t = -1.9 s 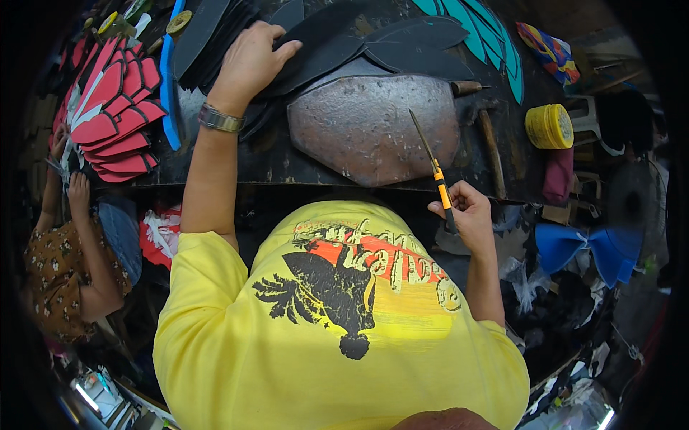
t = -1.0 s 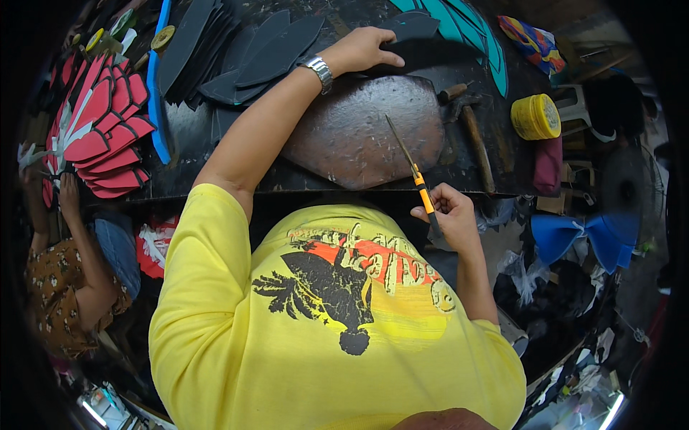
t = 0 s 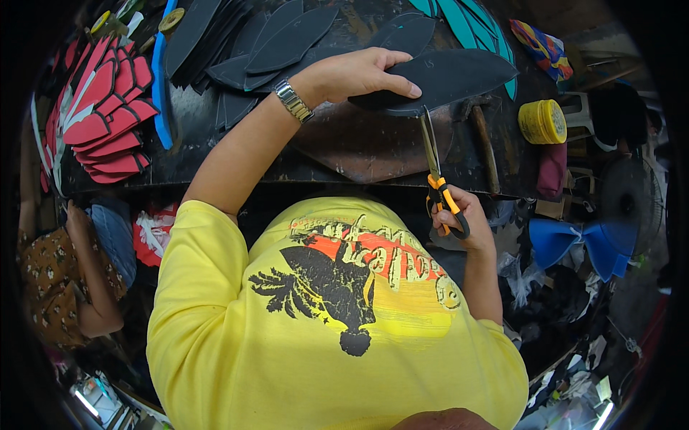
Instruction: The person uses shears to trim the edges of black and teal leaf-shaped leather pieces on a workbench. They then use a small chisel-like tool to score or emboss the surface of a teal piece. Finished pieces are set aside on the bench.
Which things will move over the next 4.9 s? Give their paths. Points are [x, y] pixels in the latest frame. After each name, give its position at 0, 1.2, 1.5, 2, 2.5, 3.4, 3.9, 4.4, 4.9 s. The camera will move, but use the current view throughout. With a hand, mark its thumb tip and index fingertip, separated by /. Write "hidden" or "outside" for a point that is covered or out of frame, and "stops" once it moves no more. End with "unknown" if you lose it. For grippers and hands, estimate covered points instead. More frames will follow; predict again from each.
orange and black shears: [436, 178] [432, 188] [430, 188] [431, 185] [441, 160] [497, 136] [498, 140] [482, 138] [474, 152]
black leaf-shaped leather piece: [433, 80] [438, 87] [438, 89] [430, 89] [409, 60] [440, 90] [452, 103] [449, 105] [264, 20]
left hand: [416, 95]/[407, 67] [412, 105]/[412, 78] [413, 107]/[412, 76] [412, 106]/[413, 86] [398, 84]/[393, 69] [425, 125]/[428, 106] [430, 140]/[433, 117] [423, 136]/[427, 109] [267, 28]/outside
right hand: [433, 213]/[434, 205] [434, 224]/[435, 212] [432, 225]/[433, 212] [430, 221]/[436, 209] [428, 201]/[447, 196] [445, 156]/[459, 143] [445, 162]/[460, 148] [434, 163]/[450, 145] [439, 175]/[453, 168]

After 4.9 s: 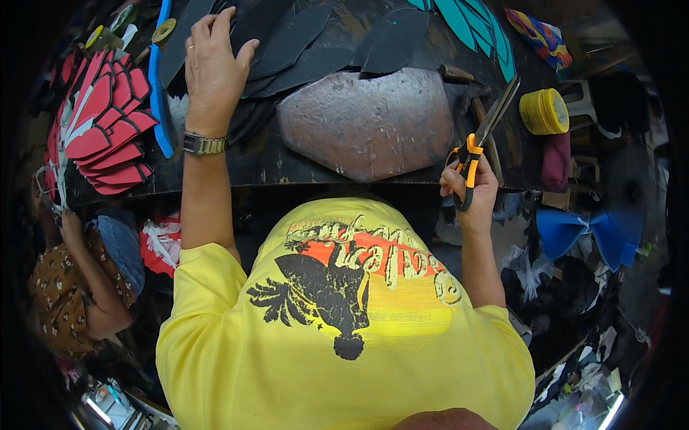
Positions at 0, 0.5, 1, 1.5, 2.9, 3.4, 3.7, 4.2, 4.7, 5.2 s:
orange and black shears: [475, 146] [458, 161] [452, 164] [435, 177] [428, 200] [428, 193] [430, 183] [434, 169] [438, 168] [441, 175]
black leaf-shaped leather piece: [254, 26] [246, 45] [246, 45] [246, 45] [246, 45] [246, 45] [246, 45] hidden hidden hidden
black leaf-shaped leather piece: [395, 41] [401, 35] [428, 32] [431, 75] [431, 99] [432, 93] [417, 84] [270, 21] stops
teal and black leaf-shaped leather piece: hidden hidden hidden [398, 50] [398, 50] [398, 50] [398, 50] [398, 50] [406, 49] [437, 68]
left hand: [259, 33]/[242, 3] [398, 63]/[379, 34] [416, 45]/[405, 34] [417, 96]/[417, 76] [405, 123]/[415, 108] [406, 115]/[416, 101] [399, 105]/[401, 88] [283, 29]/[272, 11] [397, 61]/[381, 29] [429, 85]/[420, 69]
right hand: [441, 171]/[455, 163] [428, 187]/[439, 178] [429, 197]/[437, 188] [433, 212]/[432, 202] [440, 236]/[434, 221] [435, 230]/[436, 216] [429, 221]/[446, 213] [427, 204]/[450, 202] [428, 199]/[440, 196] [435, 207]/[437, 200]

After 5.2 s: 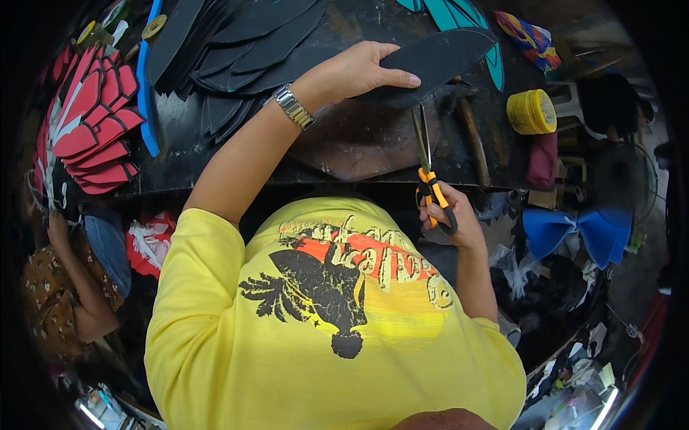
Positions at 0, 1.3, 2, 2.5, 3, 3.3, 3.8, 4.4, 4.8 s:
orange and black shears: [427, 173] [423, 174] [499, 135] [492, 123] [488, 117] stops
teal and black leaf-shaped leather piece: [425, 68] [409, 76] [391, 106] [386, 91] [380, 153] [379, 160] [388, 146] [396, 148] [394, 148]
wooden-handled hammer: [473, 137] [473, 137] [473, 137] [473, 137] [473, 137] [473, 137] [473, 123] [428, 149] [433, 147]
left hand: [416, 84]/[407, 69] [394, 96]/[391, 79] [359, 151]/[381, 94] [356, 110]/[360, 91] [349, 146]/[347, 128] [360, 145]/[360, 128] [363, 138]/[364, 126] [370, 138]/[372, 128] [368, 147]/[375, 138]
right hand: [421, 206]/[424, 199] [419, 211]/[436, 207] [493, 154]/[507, 165] [494, 137]/[499, 124] [381, 120]/[381, 114] [410, 114]/[411, 109] [475, 132]/[481, 113] [423, 165]/[426, 142] [428, 165]/[435, 143]

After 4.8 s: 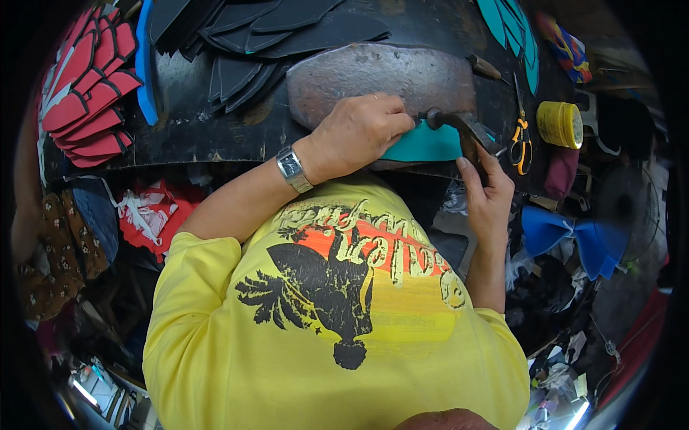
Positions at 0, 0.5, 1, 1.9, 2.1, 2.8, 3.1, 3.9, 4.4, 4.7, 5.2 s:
teal and black leaf-shaped leather piece: [431, 141] [428, 142] [425, 142] [425, 144] [425, 144] [426, 144] [434, 142] [418, 156] [421, 169] [425, 167] [447, 153]
wooden-handled hammer: [468, 145] [464, 155] [483, 158] [463, 158] [476, 157] [495, 142] [504, 130] [504, 149] stops
wooden-handled chisel-like tool: [488, 69] [488, 69] [488, 69] [488, 69] [488, 69] [488, 69] [488, 69] [533, 132] [528, 172] [511, 185] [497, 186]
left hand: [399, 133]/[408, 125] [395, 138]/[405, 129] [396, 136]/[404, 129] [388, 141]/[394, 130] [387, 140]/[393, 130] [390, 136]/[392, 127] [392, 131]/[392, 116] [390, 151]/[403, 144] [393, 176]/[405, 173] [382, 176]/[403, 177] [381, 177]/[404, 170]
right hand: [459, 161]/[468, 139] [454, 168]/[462, 140] [459, 175]/[470, 147] [445, 178]/[455, 151] [452, 172]/[465, 143] [484, 153]/[494, 137] [503, 137]/[514, 127] [508, 115]/[535, 113] [506, 154]/[544, 156] [471, 178]/[503, 157] [461, 168]/[477, 167]

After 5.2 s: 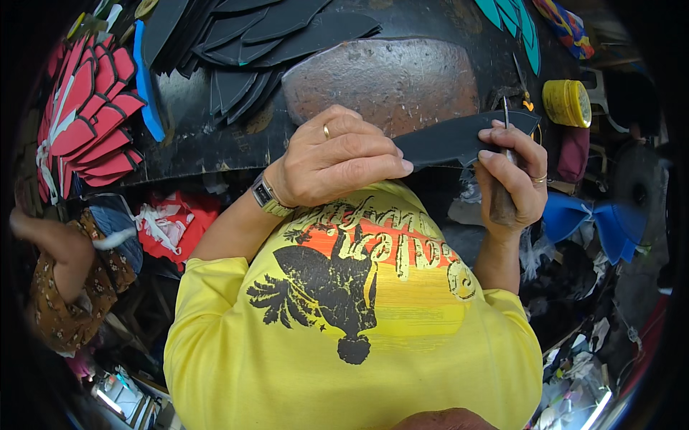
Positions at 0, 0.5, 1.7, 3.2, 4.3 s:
teal and black leaf-shaped leather piece: [447, 142] [443, 146] [427, 126] stops
wooden-handled chisel-like tool: [504, 172] [505, 161] [447, 144] [434, 154] [436, 151]
left hand: [382, 172]/[403, 163] [394, 148]/[407, 129] [389, 130]/[389, 113] [388, 127]/[388, 112] [387, 131]/[382, 114]
right hand: [465, 157]/[479, 154] [467, 133]/[483, 121] [421, 129]/[429, 123] [411, 140]/[416, 136] [411, 135]/[418, 132]

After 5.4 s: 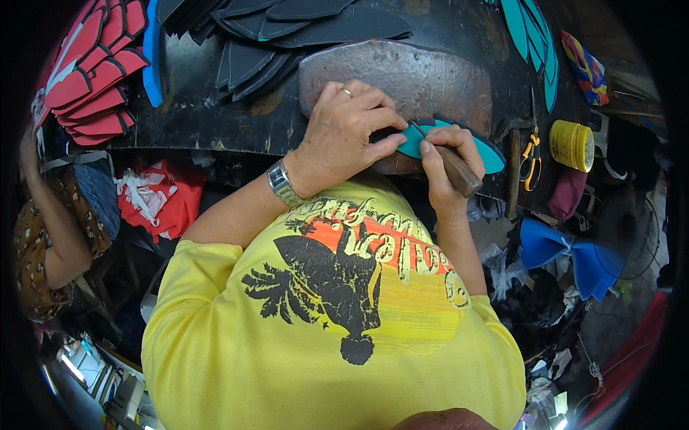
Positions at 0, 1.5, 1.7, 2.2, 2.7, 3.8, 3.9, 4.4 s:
wooden-handled chisel-like tool: [450, 163] [447, 167] [444, 167] [428, 174] [441, 170] [436, 180] [435, 179] [445, 173]
left hand: [396, 140]/[399, 126] [393, 145]/[396, 129] [394, 144]/[397, 127] [386, 149]/[392, 132] [386, 150]/[392, 133] [383, 155]/[386, 141] [381, 154]/[383, 141] [377, 151]/[384, 141]
right hand: [423, 144]/[431, 140] [420, 147]/[427, 144] [418, 148]/[425, 144] [409, 151]/[417, 149] [413, 150]/[420, 145] [408, 161]/[416, 156] [407, 162]/[415, 156] [413, 158]/[419, 154]

